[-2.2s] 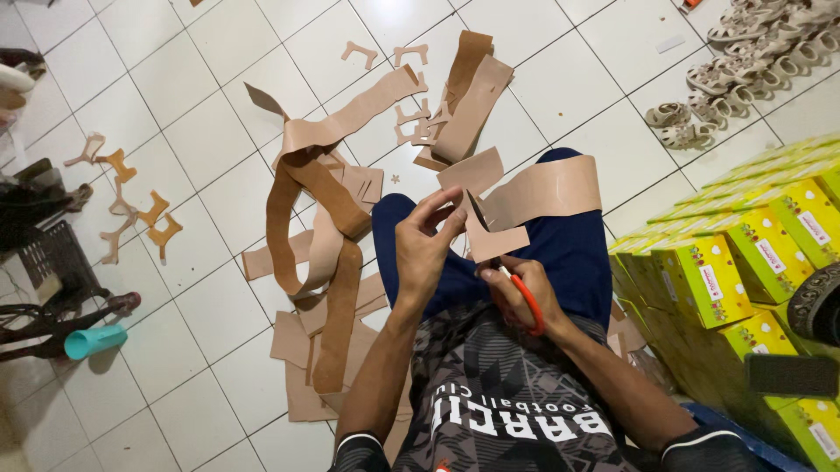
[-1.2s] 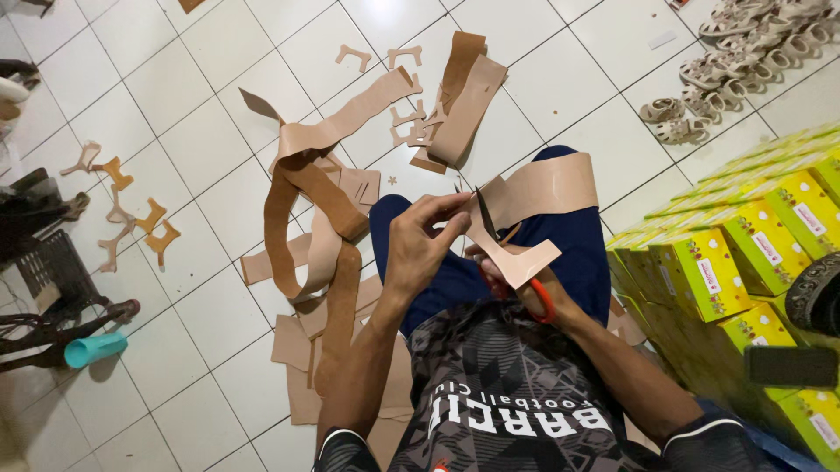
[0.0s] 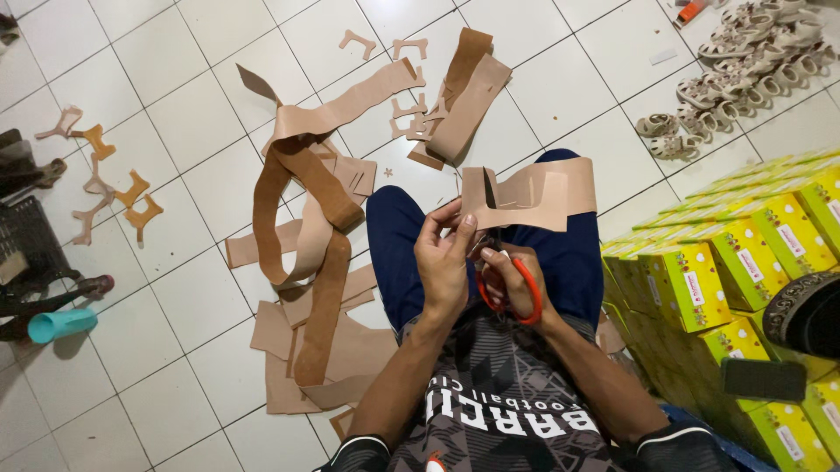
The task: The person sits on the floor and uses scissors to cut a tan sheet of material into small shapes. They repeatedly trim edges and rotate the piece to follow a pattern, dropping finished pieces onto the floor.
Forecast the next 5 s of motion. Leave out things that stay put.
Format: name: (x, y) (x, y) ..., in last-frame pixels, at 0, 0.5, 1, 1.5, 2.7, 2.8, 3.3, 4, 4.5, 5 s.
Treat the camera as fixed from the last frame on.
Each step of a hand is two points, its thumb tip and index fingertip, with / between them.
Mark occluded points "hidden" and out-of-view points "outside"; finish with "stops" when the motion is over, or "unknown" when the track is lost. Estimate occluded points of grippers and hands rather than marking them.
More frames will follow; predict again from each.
orange-handled scissors: (501, 254) (501, 243) (498, 255) (526, 227) (488, 257) (486, 258) (493, 256) stops
small tan cut-out piece: (509, 216) (458, 241) (439, 250) (461, 238) (409, 210) (409, 211) (435, 228) (448, 233) (440, 234) (427, 206)
left hand: (469, 217)/(462, 203) (437, 195)/(437, 189) (444, 203)/(441, 207) (456, 233)/(468, 226) (453, 211)/(435, 177) (453, 212)/(437, 180) (466, 225)/(460, 208) (469, 226)/(460, 213) (467, 232)/(462, 210) (460, 224)/(457, 201)
right hand: (489, 251)/(478, 267) (496, 251)/(485, 266) (485, 261)/(486, 278) (494, 237)/(499, 227) (473, 263)/(467, 252) (473, 262)/(473, 259) (479, 262)/(474, 271) (481, 259)/(477, 273) (485, 257)/(476, 263) (484, 264)/(475, 263)

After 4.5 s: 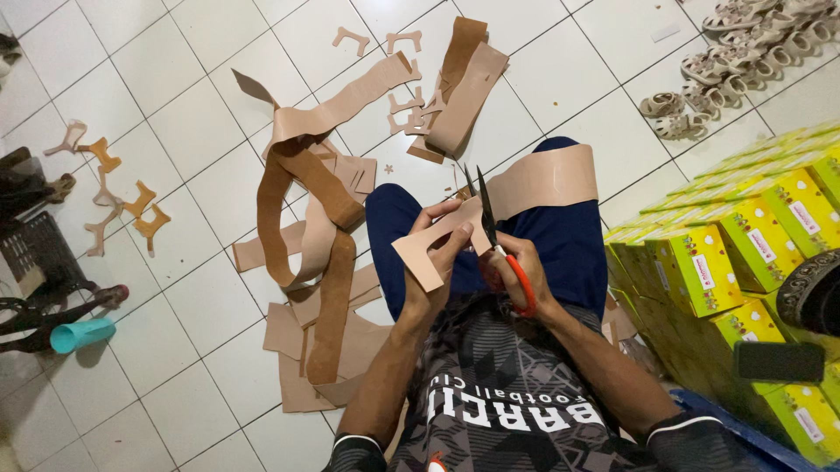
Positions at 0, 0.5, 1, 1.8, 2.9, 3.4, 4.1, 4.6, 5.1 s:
small tan cut-out piece: (440, 229) (425, 202) (425, 197) (446, 174) (461, 205) (467, 208) (480, 235) (482, 247) (450, 249)
left hand: (466, 226)/(461, 205) (459, 219)/(455, 196) (467, 222)/(452, 197) (450, 208)/(448, 187) (462, 215)/(452, 190) (471, 220)/(446, 181) (467, 219)/(459, 202) (469, 227)/(454, 196) (456, 228)/(437, 187)
right hand: (487, 251)/(478, 257) (487, 258)/(477, 257) (481, 252)/(468, 245) (480, 267)/(479, 273) (477, 259)/(473, 263) (482, 258)/(473, 265) (476, 253)/(462, 250) (484, 248)/(474, 246) (484, 259)/(476, 260)

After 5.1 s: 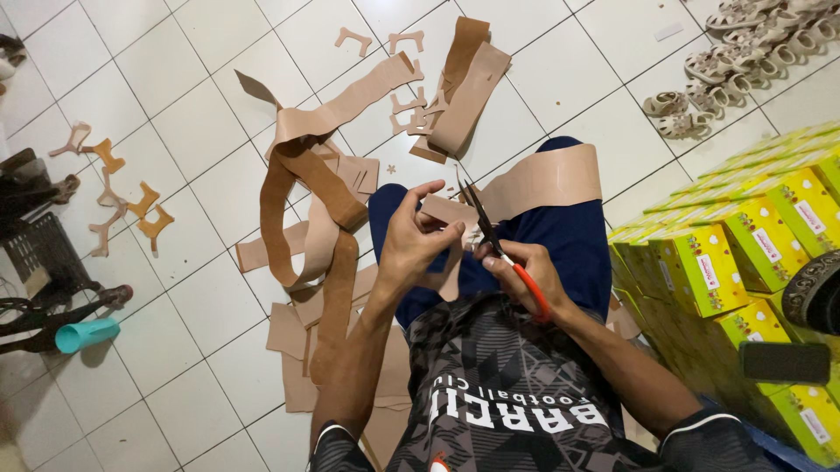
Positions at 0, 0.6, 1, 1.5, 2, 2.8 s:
orange-handled scissors: (499, 249) (484, 238) (486, 239) (492, 244) stops
small tan cut-out piece: (453, 249) (436, 225) (431, 227) (425, 224) (422, 223) (450, 232)
left hand: (459, 228)/(440, 187) (453, 209)/(441, 186) (451, 212)/(432, 184) (450, 212)/(440, 180) (447, 207)/(446, 189) (467, 216)/(466, 201)
right hand: (487, 259)/(479, 260) (471, 242)/(460, 242) (474, 242)/(460, 244) (476, 251)/(469, 239) (480, 257)/(472, 253) (487, 248)/(485, 271)

